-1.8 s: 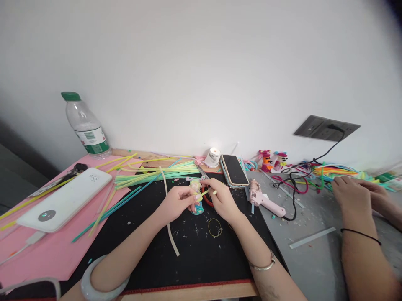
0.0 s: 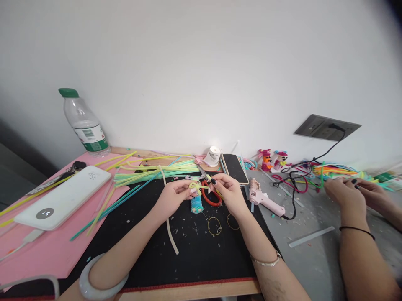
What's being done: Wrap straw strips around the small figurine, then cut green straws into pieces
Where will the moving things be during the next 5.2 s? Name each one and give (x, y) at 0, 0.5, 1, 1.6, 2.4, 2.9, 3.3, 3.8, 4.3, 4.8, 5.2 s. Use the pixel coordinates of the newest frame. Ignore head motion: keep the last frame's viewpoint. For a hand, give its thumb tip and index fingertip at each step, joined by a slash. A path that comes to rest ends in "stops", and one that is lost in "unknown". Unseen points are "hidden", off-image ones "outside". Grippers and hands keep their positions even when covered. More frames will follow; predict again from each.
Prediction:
pale yellow-green pipe cleaner: (197, 186) (196, 185) (195, 186) (196, 188) (195, 187) (196, 187) (196, 187) (197, 187) (196, 187) (197, 189) (204, 212)
left hand: (198, 189)/(199, 184) (195, 187)/(197, 178) (194, 186)/(188, 177) (195, 191)/(195, 181) (195, 184)/(190, 179) (198, 189)/(195, 186) (197, 191)/(195, 184) (196, 192)/(196, 182) (197, 190)/(194, 184) (200, 190)/(199, 189) (207, 208)/(203, 209)
right hand: (213, 181)/(211, 182) (209, 185)/(207, 188) (203, 188)/(204, 191) (200, 191)/(204, 189) (202, 194)/(204, 189) (200, 191)/(204, 195) (200, 191)/(205, 190) (200, 193)/(200, 186) (199, 194)/(202, 196) (199, 196)/(201, 187) (201, 196)/(209, 202)

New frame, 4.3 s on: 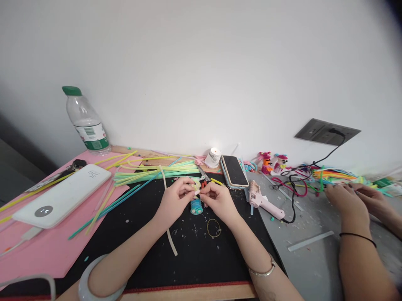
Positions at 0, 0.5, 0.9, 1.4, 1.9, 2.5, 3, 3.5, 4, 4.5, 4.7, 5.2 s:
pale yellow-green pipe cleaner: (197, 188) (197, 191) (204, 214) (203, 202) (201, 200) (202, 199) (202, 201) (201, 196) (202, 197) (203, 197) (204, 197) (204, 200)
left hand: (197, 192)/(194, 185) (200, 192)/(200, 190) (207, 210)/(203, 210) (202, 199)/(199, 195) (203, 195)/(203, 195) (203, 196)/(200, 196) (205, 199)/(203, 197) (204, 194)/(201, 192) (204, 196)/(200, 193) (204, 195)/(202, 193) (204, 196)/(203, 193) (207, 202)/(200, 199)
right hand: (199, 195)/(202, 197) (199, 197)/(202, 188) (201, 198)/(209, 203) (205, 187)/(212, 197) (206, 186)/(210, 196) (213, 181)/(217, 190) (218, 178)/(220, 188) (212, 185)/(211, 187) (206, 185)/(206, 194) (208, 183)/(207, 195) (208, 183)/(208, 195) (208, 183)/(212, 196)

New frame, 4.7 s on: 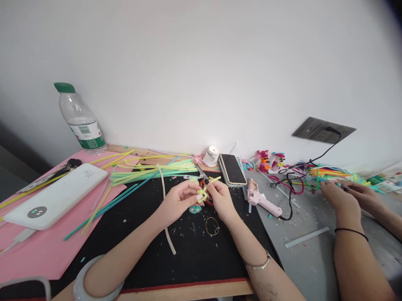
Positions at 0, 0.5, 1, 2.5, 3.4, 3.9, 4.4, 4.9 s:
pale yellow-green pipe cleaner: (202, 196) (203, 199) (200, 197) (198, 202) (198, 200) (197, 199) (196, 196) (192, 188)
left hand: (203, 194)/(201, 192) (206, 201)/(199, 198) (203, 194)/(201, 196) (202, 196)/(195, 202) (202, 194)/(196, 200) (202, 193)/(197, 200) (199, 190)/(196, 196) (193, 182)/(194, 189)
right hand: (206, 181)/(207, 193) (207, 182)/(210, 195) (208, 183)/(200, 180) (198, 192)/(201, 195) (200, 191)/(206, 194) (199, 191)/(203, 192) (204, 185)/(199, 191) (196, 196)/(194, 199)

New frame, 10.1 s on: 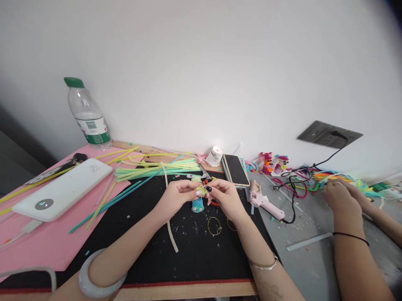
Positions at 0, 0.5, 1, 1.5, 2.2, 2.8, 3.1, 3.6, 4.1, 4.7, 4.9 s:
left hand: (203, 192)/(203, 187) (200, 187)/(202, 183) (202, 189)/(203, 185) (202, 189)/(199, 183) (200, 190)/(199, 184) (201, 190)/(198, 181) (202, 190)/(197, 184) (202, 190)/(197, 188) (203, 191)/(194, 188) (204, 193)/(196, 188) (203, 192)/(198, 188)

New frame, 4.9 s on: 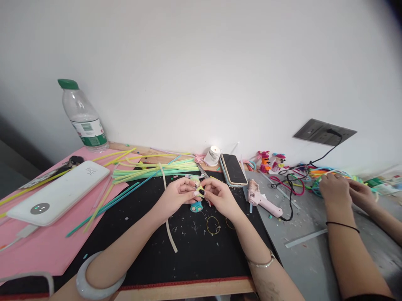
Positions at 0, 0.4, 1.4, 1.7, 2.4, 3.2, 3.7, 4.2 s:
left hand: (202, 191)/(196, 187) (201, 187)/(199, 192) (203, 196)/(200, 192) (200, 195)/(198, 193) (201, 193)/(198, 197) (204, 192)/(202, 197) (205, 193)/(201, 202) (204, 192)/(201, 201)
right hand: (201, 191)/(200, 187) (200, 192)/(199, 186) (201, 189)/(206, 189) (202, 187)/(205, 191) (205, 188)/(206, 193) (206, 188)/(207, 192) (206, 189)/(208, 196) (209, 184)/(209, 197)

